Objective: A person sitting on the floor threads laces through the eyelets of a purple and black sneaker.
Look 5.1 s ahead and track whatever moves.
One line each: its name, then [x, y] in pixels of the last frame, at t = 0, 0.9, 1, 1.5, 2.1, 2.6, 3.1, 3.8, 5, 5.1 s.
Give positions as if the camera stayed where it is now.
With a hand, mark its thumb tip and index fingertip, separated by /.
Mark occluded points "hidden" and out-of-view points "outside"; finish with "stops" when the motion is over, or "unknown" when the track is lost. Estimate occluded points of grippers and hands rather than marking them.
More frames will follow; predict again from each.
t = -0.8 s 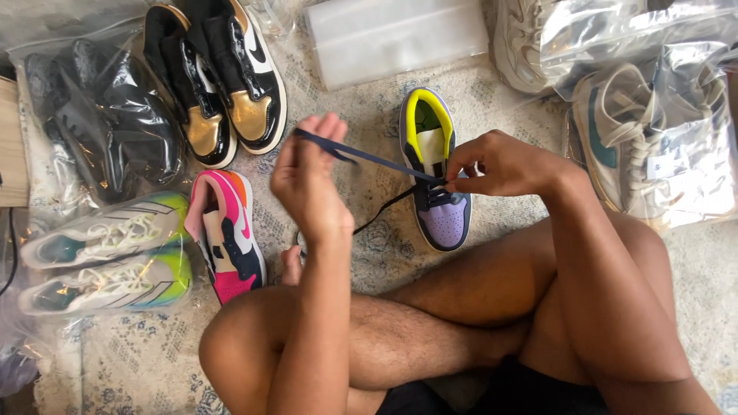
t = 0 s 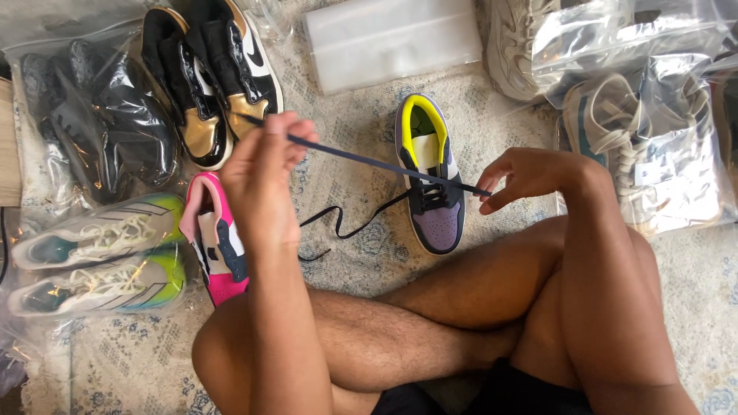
dark shoelace: [404, 172] [439, 188] [438, 186] [439, 189] [445, 186] [437, 173] [414, 166] [411, 175] [418, 181] [421, 182]
left hand: [270, 122]/[287, 114] [404, 157]/[405, 156] [408, 162]/[409, 159] [412, 166]/[411, 164] [433, 193]/[439, 162] [398, 151]/[407, 149] [269, 117]/[272, 106] [285, 121]/[288, 110] [350, 126]/[357, 131] [355, 126]/[363, 130]
right hand: [491, 206]/[482, 194] [499, 211]/[492, 190] [506, 214]/[500, 195] [482, 205]/[482, 194] [484, 207]/[480, 210] [460, 193]/[456, 195] [478, 182]/[468, 181] [482, 198]/[470, 192] [510, 181]/[487, 186] [514, 166]/[491, 170]

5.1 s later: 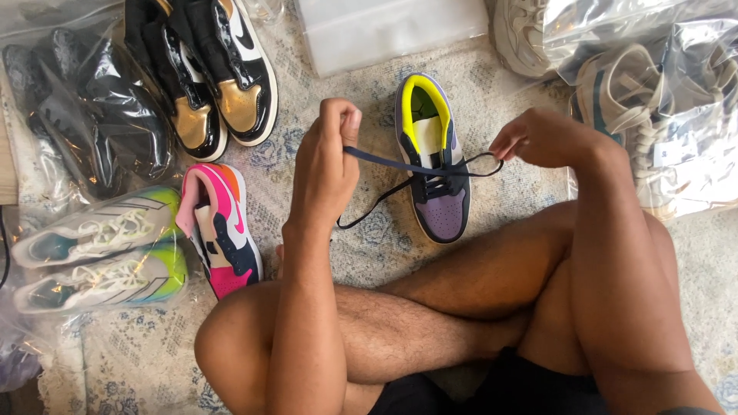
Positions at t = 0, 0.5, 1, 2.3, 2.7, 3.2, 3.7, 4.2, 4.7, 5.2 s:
purple and black sneaker: [432, 159] [432, 159] [432, 159] [435, 178] [432, 173] stops
dark shoelace: [421, 171] [410, 177] [422, 180] [435, 176] [451, 178] [437, 183] [432, 189] stops
left hand: [347, 114]/[356, 118] [379, 118]/[384, 109] [411, 123]/[404, 115] [420, 165]/[410, 145] [421, 162]/[413, 150] [426, 161]/[416, 144] [430, 159]/[413, 151] [417, 158]/[412, 146] stops
right hand: [521, 150]/[497, 154] [406, 155]/[393, 151] [411, 159]/[412, 159] [442, 164]/[448, 159] [532, 80]/[535, 94] [469, 171]/[459, 169] [444, 181]/[440, 184] [455, 175]/[461, 179] [458, 170]/[460, 175] [452, 173]/[459, 179]

